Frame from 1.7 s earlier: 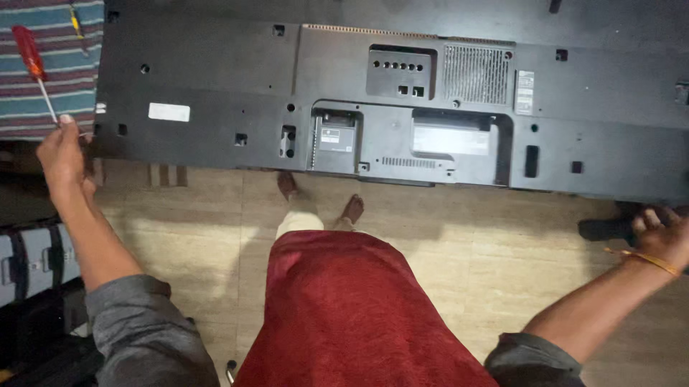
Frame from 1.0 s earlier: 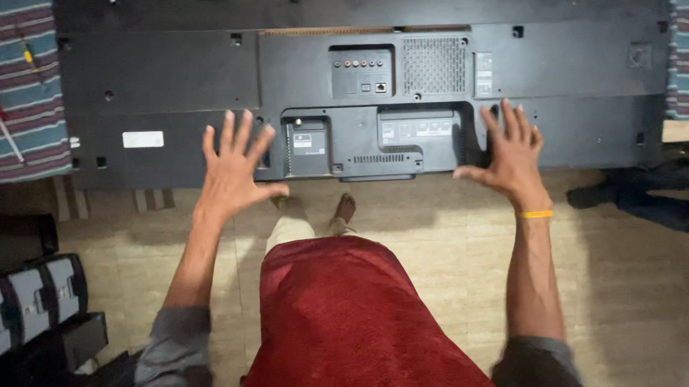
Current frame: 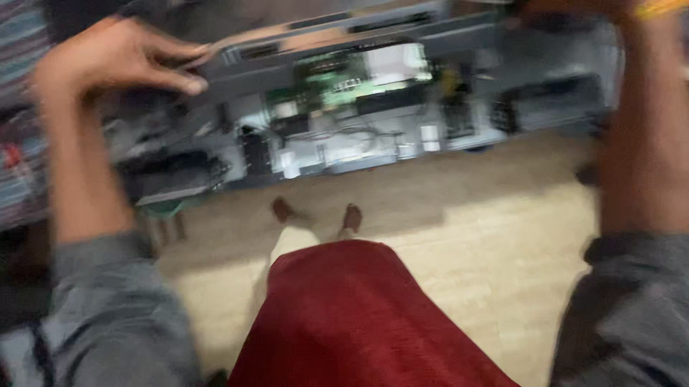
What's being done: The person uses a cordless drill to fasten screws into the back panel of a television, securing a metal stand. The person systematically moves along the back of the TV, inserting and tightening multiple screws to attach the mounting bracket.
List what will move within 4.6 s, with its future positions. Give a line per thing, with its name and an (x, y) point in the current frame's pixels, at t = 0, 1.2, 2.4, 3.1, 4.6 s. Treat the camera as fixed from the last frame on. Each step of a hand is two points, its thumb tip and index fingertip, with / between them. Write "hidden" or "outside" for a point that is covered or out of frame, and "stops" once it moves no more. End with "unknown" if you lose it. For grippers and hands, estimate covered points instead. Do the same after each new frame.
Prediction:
black plastic TV back cover: (339, 30) (374, 119) (368, 109) stops
handful of small black screws: hidden hidden hidden (77, 178) (75, 150)
left hand: (194, 96)/(195, 55) (279, 133)/(255, 105) (81, 180)/(75, 175) (60, 177)/(73, 169) (78, 148)/(89, 136)

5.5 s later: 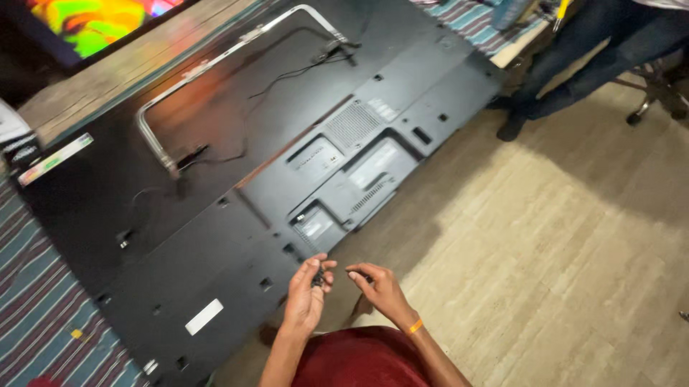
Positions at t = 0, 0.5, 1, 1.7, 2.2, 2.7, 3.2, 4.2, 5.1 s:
handful of small black screws: (319, 278) (418, 226) (459, 195) (640, 238) outside outside outside (650, 70) outside
left hand: (314, 261)/(323, 257) (420, 217)/(422, 215) (464, 176)/(467, 185) (646, 224)/(649, 229) outside outside outside (639, 67)/(638, 66) outside
right hand: (354, 274)/(351, 268) (449, 236)/(445, 231) (495, 204)/(489, 200) (671, 243)/(661, 234) outside outside outside outside outside/(685, 118)

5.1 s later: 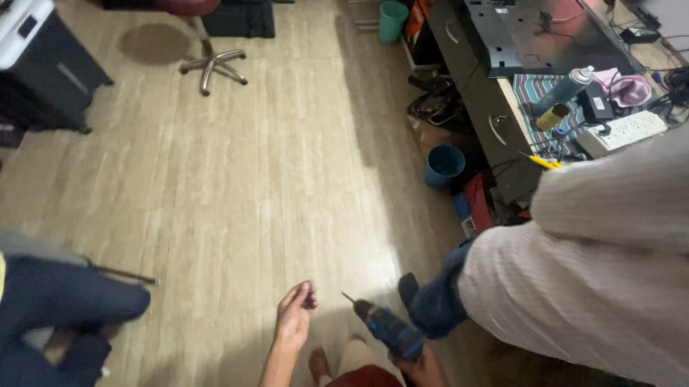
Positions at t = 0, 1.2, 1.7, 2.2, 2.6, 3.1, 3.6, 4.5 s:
handful of small black screws: (305, 301) (302, 30) outside outside outside outside outside outside
blue and black cordless drill: (392, 330) (356, 35) outside outside outside outside outside outside
left hand: (307, 289)/(313, 287) (305, 22)/(307, 28) outside outside outside outside outside outside
right hand: (392, 345)/(395, 331) (349, 42)/(356, 41) outside outside outside outside outside outside

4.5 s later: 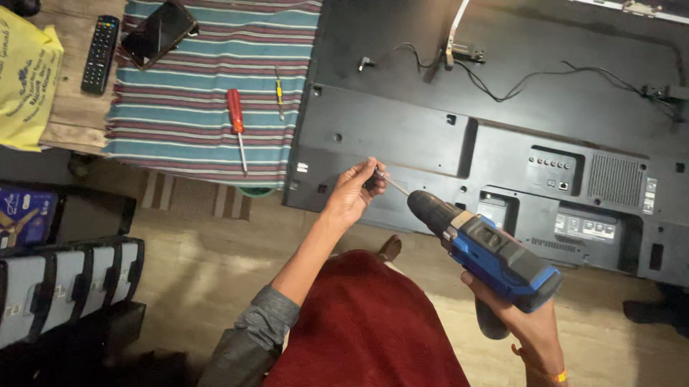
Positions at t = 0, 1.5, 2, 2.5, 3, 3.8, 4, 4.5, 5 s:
handful of small black screws: (372, 182) (360, 241) (357, 250) (356, 236) (371, 224) (366, 227) (366, 223) (369, 262) (373, 266)
blue and black cordless drill: (490, 256) (480, 238) (442, 184) (459, 224) (482, 323) (501, 297) (501, 264) (502, 130) (469, 75)
left hand: (371, 161)/(379, 169) (363, 225)/(372, 216) (368, 238)/(375, 233) (355, 222)/(365, 219) (371, 203)/(380, 209) (372, 203)/(374, 215) (358, 202)/(376, 209) (371, 245)/(381, 243) (375, 251)/(384, 245)
right hand: (467, 278)/(484, 246) (476, 276)/(490, 259) (455, 222)/(469, 201) (458, 260)/(473, 223) (451, 347)/(473, 316) (477, 321)/(496, 275) (476, 292)/(492, 255) (485, 161)/(495, 128) (478, 114)/(481, 97)

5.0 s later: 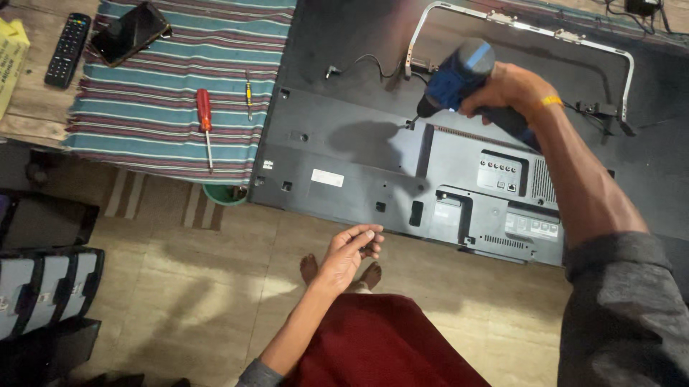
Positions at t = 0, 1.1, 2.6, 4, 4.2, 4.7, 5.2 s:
handful of small black screws: (367, 248) (333, 197) (369, 203) (364, 254) (364, 256) (356, 230) (344, 210)
blue and black cordless drill: (458, 80) (459, 237) (468, 276) (549, 179) (543, 172) (540, 225) (455, 274)
left hand: (369, 234)/(378, 230) (330, 177)/(336, 179) (372, 182)/(377, 187) (370, 234)/(381, 236) (369, 236)/(380, 235) (354, 213)/(362, 212) (341, 189)/(349, 197)
right hand: (465, 113)/(467, 100) (437, 260)/(451, 227) (440, 292)/(461, 265) (548, 213)/(546, 171) (544, 207)/(542, 168) (515, 256)/(536, 229) (435, 298)/(453, 257)

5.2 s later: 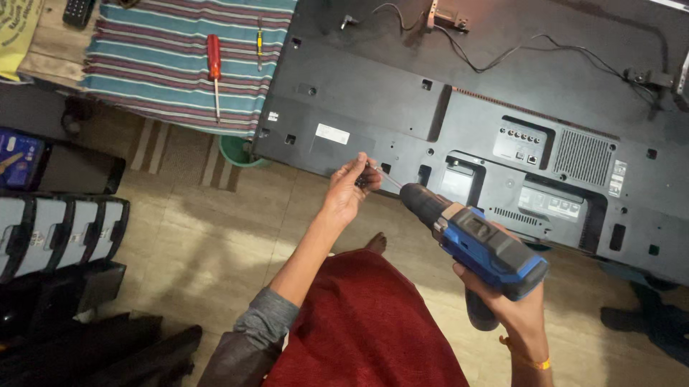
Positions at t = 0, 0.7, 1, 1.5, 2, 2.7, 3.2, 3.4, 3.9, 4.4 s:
handful of small black screws: (364, 178) (378, 186) (391, 194) (385, 207) (392, 222) (388, 209) (371, 188) (361, 187) (329, 190) (294, 186)
blue and black cordless drill: (482, 247) (484, 270) (516, 284) (569, 285) (575, 211) (570, 256) (480, 279) (472, 271) (445, 242) (401, 206)
left hand: (362, 156)/(370, 164) (383, 165)/(391, 173) (395, 177)/(410, 179) (392, 193)/(404, 196) (402, 211)/(410, 211) (394, 190)/(402, 197) (373, 169)/(382, 175) (362, 167)/(370, 173) (332, 169)/(342, 176) (287, 165)/(299, 172)
right hand: (459, 272)/(481, 230) (453, 289)/(470, 270) (476, 296)/(498, 278) (535, 301)/(556, 285) (567, 251)/(581, 236) (537, 282)/(579, 241) (449, 297)/(478, 260) (442, 290)/(469, 249) (427, 267)/(441, 219) (386, 236)/(397, 187)

